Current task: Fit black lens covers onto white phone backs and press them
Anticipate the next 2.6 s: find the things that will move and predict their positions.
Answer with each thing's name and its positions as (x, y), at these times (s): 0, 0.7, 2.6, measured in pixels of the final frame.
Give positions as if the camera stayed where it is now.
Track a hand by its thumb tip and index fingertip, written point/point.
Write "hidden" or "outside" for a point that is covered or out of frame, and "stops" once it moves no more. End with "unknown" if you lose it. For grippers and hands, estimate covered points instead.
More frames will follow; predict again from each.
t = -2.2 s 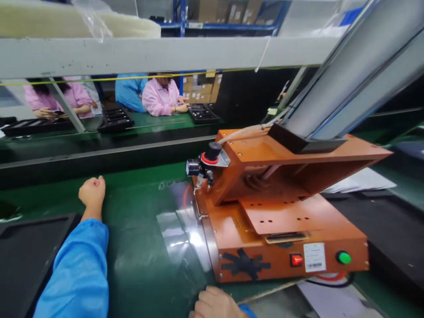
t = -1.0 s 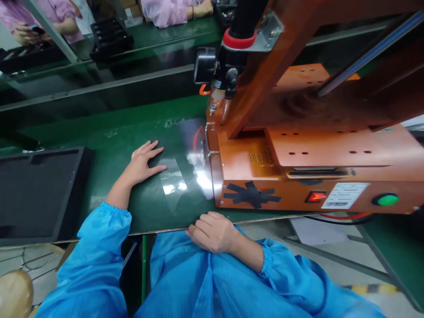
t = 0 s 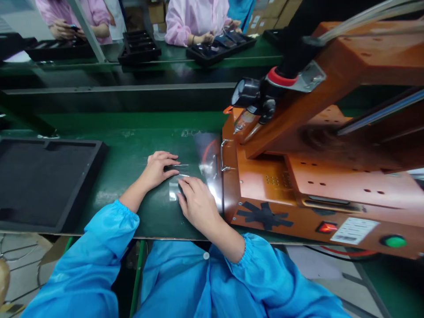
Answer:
left hand: (176, 172)/(179, 165) (177, 176)/(180, 177) unknown
right hand: (179, 190)/(178, 179) (179, 174)/(179, 177) (256, 249)/(252, 250)

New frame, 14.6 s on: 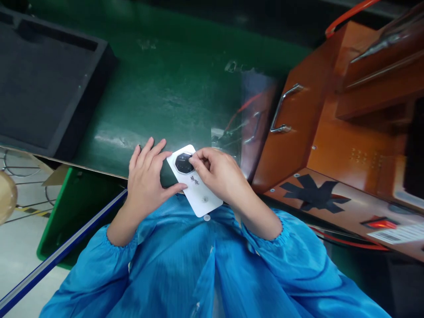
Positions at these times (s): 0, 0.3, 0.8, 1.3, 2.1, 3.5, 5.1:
white phone back with round camera module: (195, 181) (197, 179) (198, 178) (197, 178) (199, 180) (195, 180) outside
left hand: (191, 185)/(173, 154) (190, 182)/(173, 155) (189, 183)/(173, 154) (189, 183)/(173, 154) (190, 183)/(172, 155) (189, 183)/(171, 155) (185, 156)/(179, 144)
right hand: (191, 160)/(193, 165) (191, 158)/(193, 163) (193, 157)/(194, 163) (193, 158)/(194, 163) (196, 161)/(195, 169) (195, 159)/(195, 164) outside

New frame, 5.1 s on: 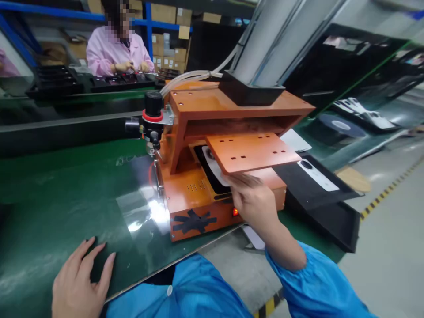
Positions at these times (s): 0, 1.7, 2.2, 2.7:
white phone back with round camera module: (217, 167) (223, 175) (220, 176) (218, 178)
right hand: (236, 188)/(221, 177) (253, 160)/(234, 159) unknown

